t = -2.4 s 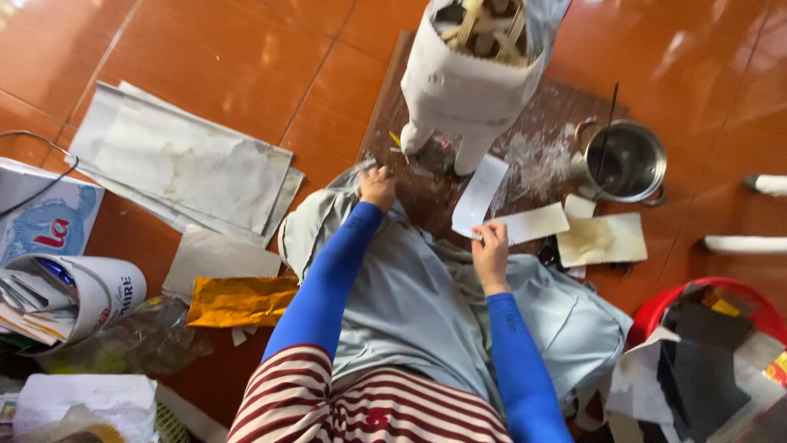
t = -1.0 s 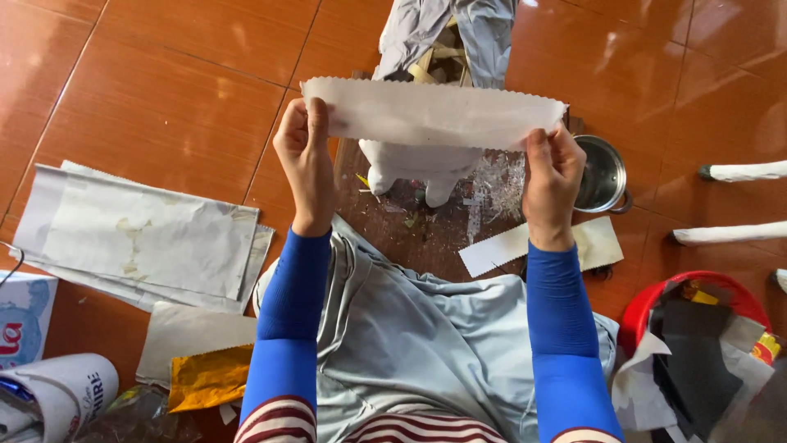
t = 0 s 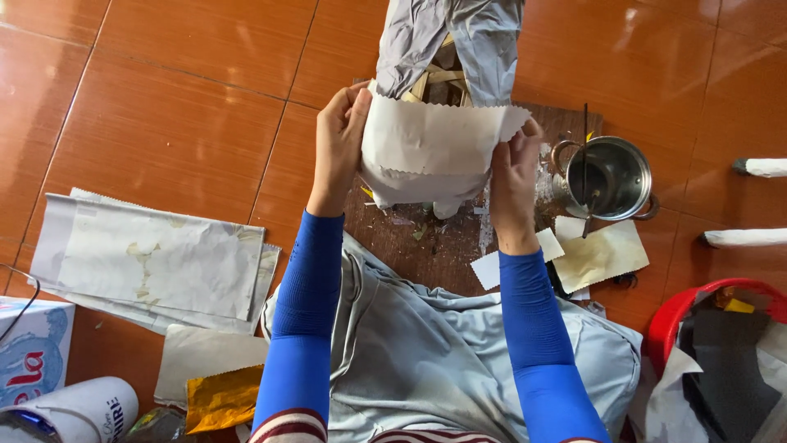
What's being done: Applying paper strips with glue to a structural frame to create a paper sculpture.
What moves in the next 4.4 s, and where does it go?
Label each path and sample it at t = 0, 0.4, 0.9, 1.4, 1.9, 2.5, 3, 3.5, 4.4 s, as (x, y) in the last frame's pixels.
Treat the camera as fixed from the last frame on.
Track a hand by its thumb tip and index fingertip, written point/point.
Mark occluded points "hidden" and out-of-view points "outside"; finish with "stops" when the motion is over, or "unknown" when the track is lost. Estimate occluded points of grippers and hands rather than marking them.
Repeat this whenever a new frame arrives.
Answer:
wide white paper strip with zigzag edges: (437, 138) (429, 138) (431, 136) (393, 107) stops
long white paper strip: hidden hidden outside outside outside outside outside outside (492, 321)
left hand: (364, 92)/(376, 98) (358, 103)/(363, 99) (365, 135)/(376, 100) (370, 202)/(371, 197) (434, 283)/(436, 279) (480, 411)/(497, 386) (504, 396)/(516, 382) (512, 390)/(519, 380) (493, 346)/(500, 321)
right hand: (502, 142)/(505, 128) (507, 141)/(522, 105) (496, 165)/(512, 118) (469, 253)/(476, 240) (489, 289)/(494, 288) (606, 334)/(622, 331) outside outside outside

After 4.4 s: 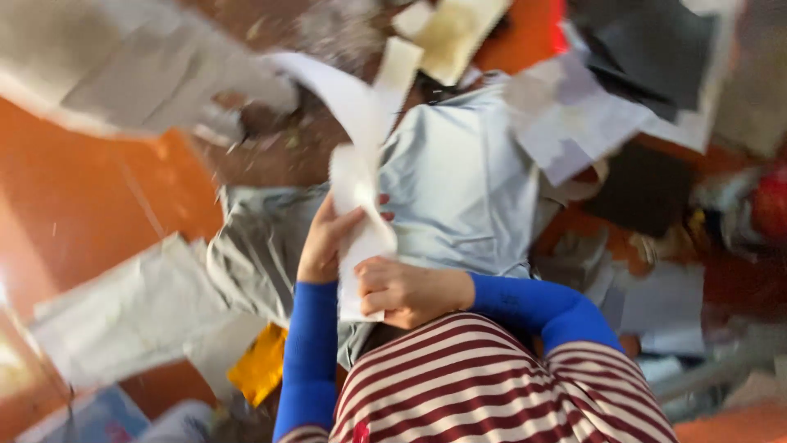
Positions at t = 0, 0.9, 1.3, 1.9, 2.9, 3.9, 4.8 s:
long white paper strip: (359, 185) (353, 192) (360, 211) (323, 169) (311, 200) (317, 192) (326, 197)
left hand: (362, 210)/(366, 179) (327, 219)/(323, 184) (341, 238)/(343, 193) (324, 193)/(315, 176) (312, 196)/(293, 178) (275, 170)/(274, 160) (288, 176)/(284, 164)
right hand: (375, 319)/(368, 319) (365, 157)/(366, 120) (351, 143)/(348, 113) (323, 167)/(319, 161) (298, 175)/(302, 176) (406, 96)/(415, 98) (440, 88)/(445, 39)

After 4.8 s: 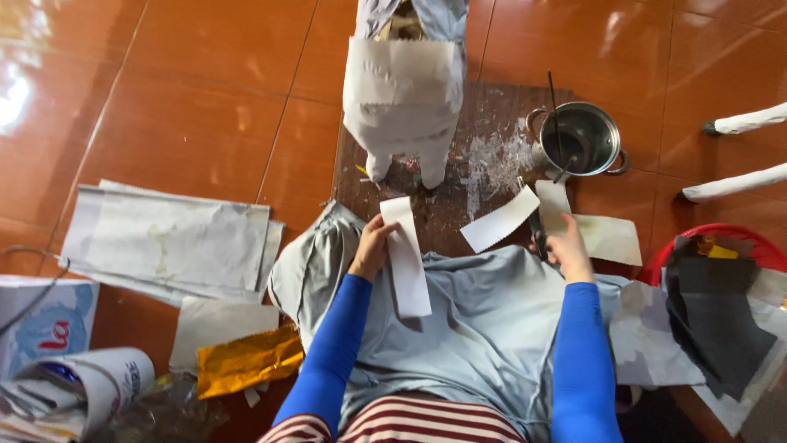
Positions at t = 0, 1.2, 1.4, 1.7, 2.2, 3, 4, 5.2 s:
long white paper strip: (406, 256) (435, 305) (438, 300) (439, 296) (445, 296) (419, 278) (425, 272) (454, 244)
black-handled pinking shears: (536, 229) (493, 356) (483, 345) (478, 333) (510, 304) (478, 335) (538, 223) (560, 241)
thin glue brush: (564, 170) (564, 170) (564, 170) (564, 170) hidden hidden hidden (587, 191)
left hand: (396, 223)/(398, 213) (435, 298)/(460, 266) (435, 293)/(459, 265) (435, 291)/(456, 265) (414, 269)/(417, 264) (426, 284)/(420, 234) (431, 263)/(431, 225) (439, 256)/(436, 247)
right hand: (542, 239)/(564, 211) (539, 404)/(462, 346) (496, 392)/(458, 349) (480, 377)/(455, 336) (486, 296)/(516, 275) (491, 384)/(457, 327) (526, 238)/(542, 220) (594, 217)/(601, 216)

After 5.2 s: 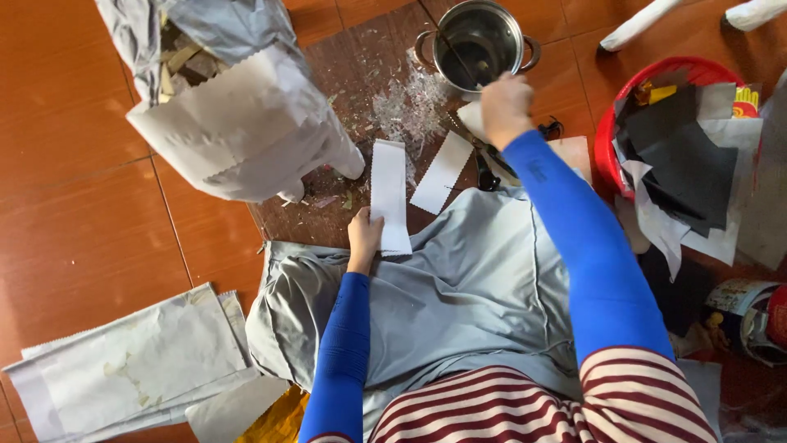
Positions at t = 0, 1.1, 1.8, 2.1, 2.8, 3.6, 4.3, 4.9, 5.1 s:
long white paper strip: (390, 197) (387, 173) (385, 169) (388, 173) (390, 182) (400, 209) (389, 195) (363, 201) (356, 223)
thin glue brush: (480, 81) (396, 184) (419, 201) (374, 148) (463, 66) hidden hidden hidden hidden
left hand: (382, 216)/(375, 209) (388, 209)/(392, 213) (382, 201)/(391, 200) (386, 204)/(393, 207) (388, 204)/(395, 208) (389, 208)/(362, 184) (363, 217)/(353, 215) (319, 257)/(315, 257) (317, 269)/(315, 265)
right hand: (495, 104)/(502, 99) (433, 213)/(426, 197) (460, 240)/(447, 219) (404, 179)/(394, 160) (476, 103)/(478, 71) (427, 192)/(426, 188) (400, 193)/(408, 181) (409, 192)/(407, 201) (399, 186)/(400, 211)

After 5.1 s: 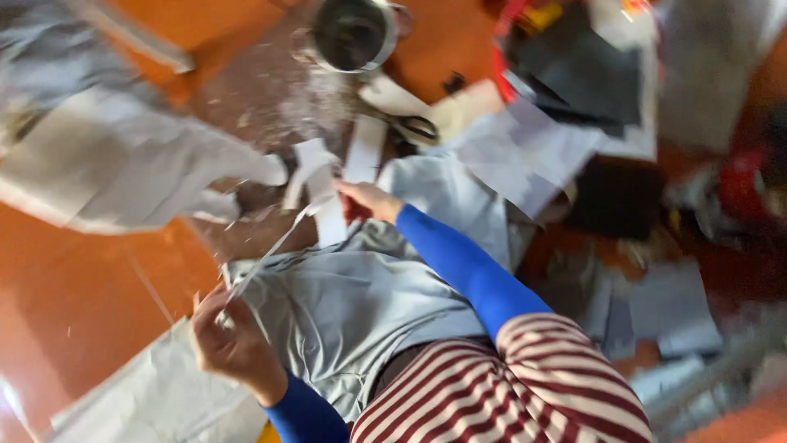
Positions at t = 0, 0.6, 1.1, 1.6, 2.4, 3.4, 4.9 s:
long white paper strip: (285, 236) (306, 235) (294, 237) (105, 225) (54, 147) (46, 159) (46, 159)
paper-covered bamboo animal sculpture: (98, 141) (98, 141) (98, 141) (98, 141) (98, 141) (98, 141) (157, 96)
left hand: (239, 296)/(233, 294) (251, 284)/(245, 284) (239, 292)/(236, 288) (57, 296)/(71, 287) outside/(28, 197) (29, 210)/(19, 179) (207, 197)/(168, 198)
right hand: (337, 182)/(345, 206) (319, 220)/(316, 220) (343, 187)/(339, 188) (220, 103)/(224, 112) (138, 57)/(153, 90) (132, 94)/(93, 23) (257, 170)/(250, 133)

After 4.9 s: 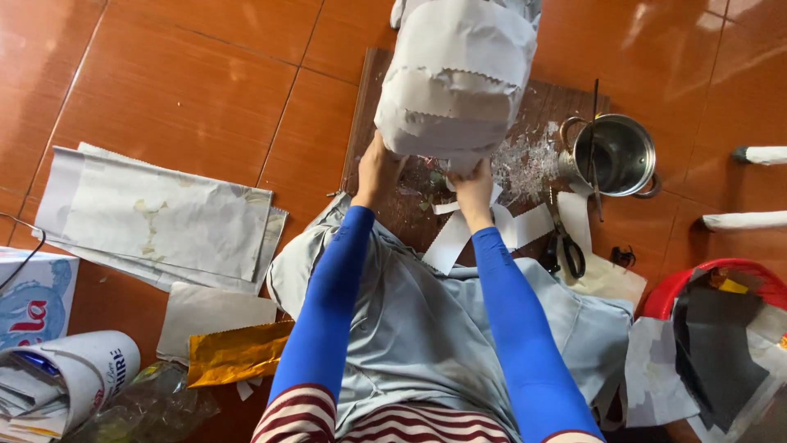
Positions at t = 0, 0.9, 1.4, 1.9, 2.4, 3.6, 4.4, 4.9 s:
cut white paper strip: (453, 237) (453, 237) (469, 220) (472, 224) (472, 222) (462, 222) (465, 221) (459, 221)
paper-covered bamboo animal sculpture: (457, 71) (446, 93) (431, 108) (432, 111) (431, 112) (461, 64) stops
left hand: (409, 153)/(391, 127) (404, 150)/(396, 123) (405, 197)/(381, 169) (421, 160)/(401, 140) (414, 155)/(402, 147) (440, 247)/(433, 243) (444, 247)/(439, 235) (441, 228)/(437, 244)
right hand: (445, 171)/(468, 148) (448, 170)/(475, 139) (439, 253)/(439, 244) (442, 262)/(441, 257) (442, 260)/(442, 256) (446, 262)/(448, 255) (437, 267)/(444, 250) (448, 261)/(444, 252)

